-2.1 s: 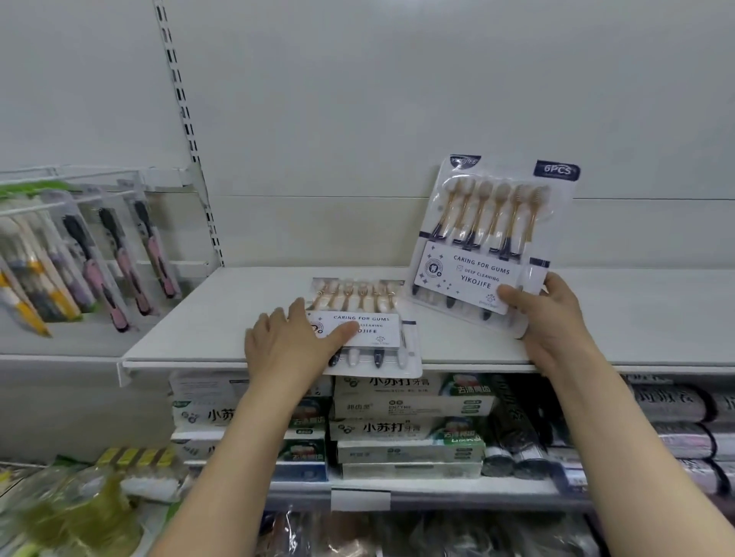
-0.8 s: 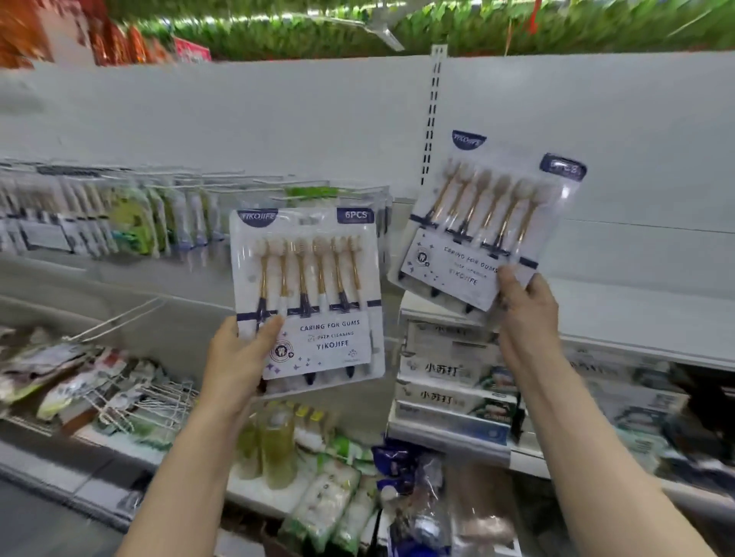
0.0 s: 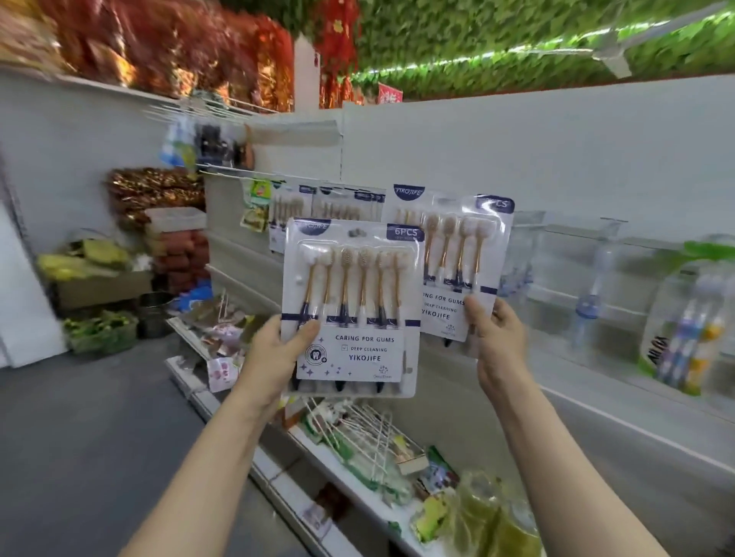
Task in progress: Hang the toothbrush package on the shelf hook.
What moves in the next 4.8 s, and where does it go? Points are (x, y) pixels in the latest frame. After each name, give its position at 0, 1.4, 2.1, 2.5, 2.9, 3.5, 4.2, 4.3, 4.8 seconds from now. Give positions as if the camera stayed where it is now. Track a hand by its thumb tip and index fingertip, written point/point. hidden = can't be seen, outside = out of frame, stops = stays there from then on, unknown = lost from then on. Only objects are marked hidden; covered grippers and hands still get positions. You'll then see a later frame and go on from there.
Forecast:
white six-pack of toothbrushes: (450, 262) (342, 226) hidden hidden hidden hidden hidden hidden hidden
white six-pack of toothbrushes: (351, 308) (296, 243) (324, 237) (336, 238) (340, 236) (343, 235) stops
left hand: (315, 324)/(315, 321) (267, 241)/(271, 239) (297, 238)/(303, 237) (311, 237)/(315, 238) (315, 236)/(319, 234) (312, 238)/(316, 242) (264, 194)/(271, 178) (270, 194)/(277, 175) (283, 209)/(299, 185)
right hand: (467, 302)/(469, 296) (337, 246)/(342, 246) (341, 199)/(354, 200) (345, 200)/(363, 198) (345, 209)/(369, 203) (344, 212)/(365, 210) (282, 191)/(295, 177) (282, 193)/(296, 178) (287, 203)/(303, 183)

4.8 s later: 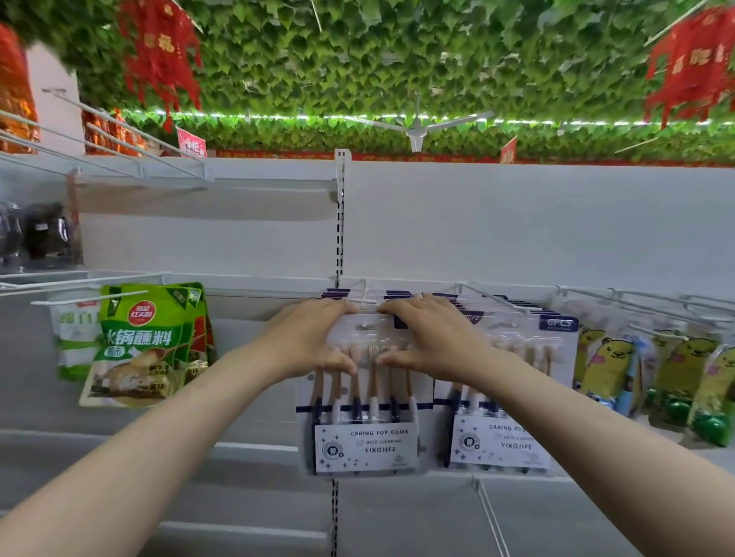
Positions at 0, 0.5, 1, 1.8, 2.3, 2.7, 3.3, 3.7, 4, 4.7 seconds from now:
left hand: (362, 372)/(358, 305) (363, 365)/(362, 300) (350, 275)/(355, 281) (358, 296)/(371, 286) (363, 290)/(370, 292) (418, 231)/(405, 243) (471, 287)/(465, 286) (474, 284)/(473, 282) (484, 304)/(475, 289) (484, 306)/(478, 292)
right hand: (375, 357)/(380, 303) (371, 355)/(377, 306) (378, 289)/(381, 284) (369, 291)/(367, 288) (365, 288)/(372, 289) (431, 215)/(433, 220) (498, 280)/(493, 283) (495, 276)/(485, 278) (496, 291)/(482, 288) (487, 293)/(469, 289)

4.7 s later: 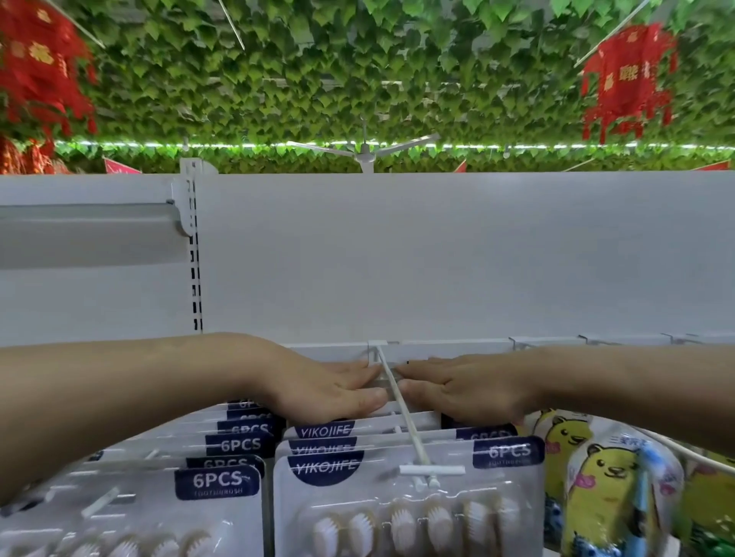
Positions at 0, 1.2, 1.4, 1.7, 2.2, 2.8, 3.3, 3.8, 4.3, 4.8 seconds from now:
white six-pack of toothbrushes: (409, 523) outside outside outside (407, 550) (399, 541) (402, 556) (402, 556) outside outside
left hand: (391, 399)/(392, 363) (404, 540)/(411, 406) (407, 529)/(408, 393) (400, 548)/(406, 387) (398, 532)/(398, 379) (380, 532)/(392, 378) (380, 375)/(370, 352) (386, 377)/(384, 366) (393, 434)/(400, 396) (371, 448)/(404, 409)
right hand: (392, 379)/(374, 363) (444, 515)/(402, 396) (440, 502)/(405, 389) (438, 520)/(409, 392) (434, 502)/(410, 381) (432, 517)/(407, 382) (428, 365)/(413, 366) (392, 344)/(398, 367) (431, 430)/(407, 395) (438, 446)/(414, 402)

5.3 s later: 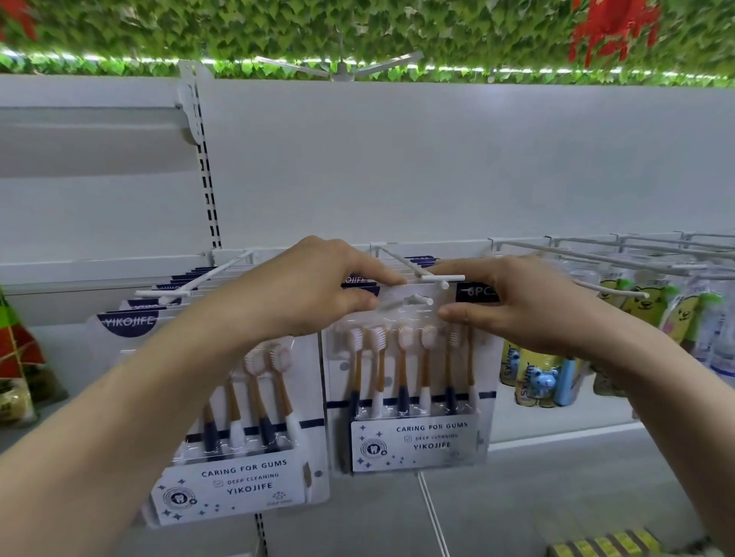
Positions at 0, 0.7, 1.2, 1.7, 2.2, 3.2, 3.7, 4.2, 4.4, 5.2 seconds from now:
left hand: (380, 298)/(408, 276) (388, 307)/(382, 258) (411, 231)/(387, 207) (713, 243)/(655, 186) (586, 269)/(561, 256) (539, 266)/(540, 260) (569, 274)/(560, 277) (617, 227)/(606, 226) (673, 248)/(656, 246) (598, 262)/(596, 253)
right hand: (441, 303)/(420, 264) (427, 298)/(414, 264) (478, 263)/(458, 228) (734, 225)/(678, 174) (683, 239)/(648, 214) (557, 274)/(550, 265) (581, 278)/(572, 272) (646, 227)/(637, 227) (685, 242)/(675, 240) (614, 259)/(606, 256)

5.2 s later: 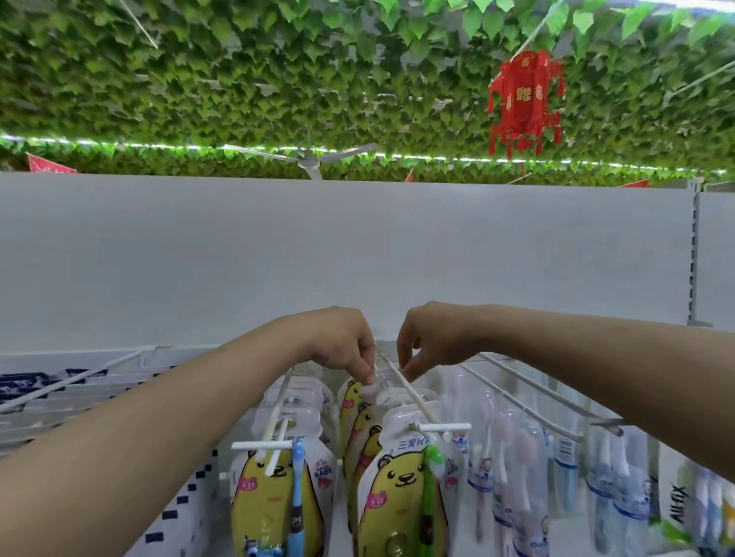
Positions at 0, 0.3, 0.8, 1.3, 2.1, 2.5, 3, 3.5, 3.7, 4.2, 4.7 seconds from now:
yellow bear pack with green toothbrush: (404, 505) (404, 505) (404, 505) (404, 505) (404, 505) (405, 520) (398, 487) (400, 497) stops
left hand: (377, 381)/(366, 372) (374, 377)/(367, 369) (401, 395)/(385, 390) (387, 394)/(374, 386) (381, 385)/(367, 380) (412, 437)/(393, 422) (392, 406)/(380, 400) (404, 376)/(390, 362) (448, 351)/(430, 319) (490, 361)/(477, 342) (504, 358)/(489, 331)
right hand: (398, 377)/(400, 371) (394, 374)/(398, 368) (413, 385)/(413, 383) (409, 392)/(410, 387) (399, 376)/(398, 368) (435, 414)/(433, 407) (411, 403)/(419, 400) (442, 366)/(440, 358) (490, 341)/(473, 313) (536, 354)/(522, 345) (548, 347)/(520, 325)

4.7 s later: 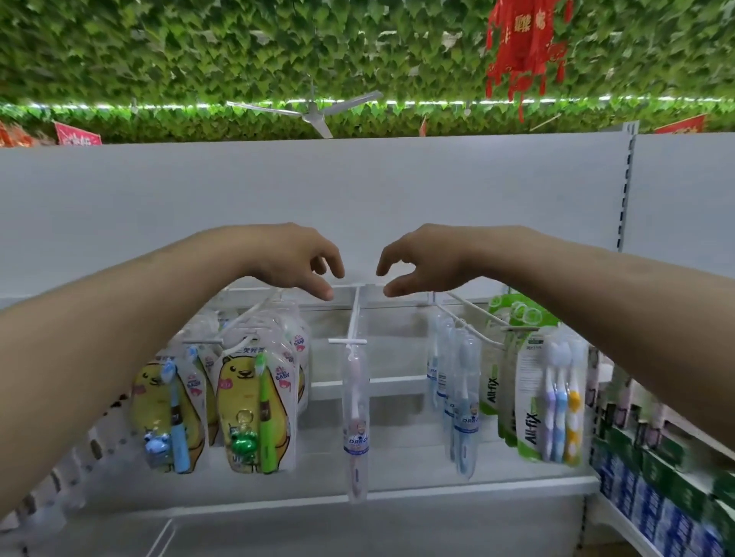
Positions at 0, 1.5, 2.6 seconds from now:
left hand: (335, 297)/(342, 276) (566, 364)/(530, 298) (559, 379)/(516, 316)
right hand: (379, 289)/(377, 271) (617, 327)/(597, 286) (593, 358)/(580, 315)

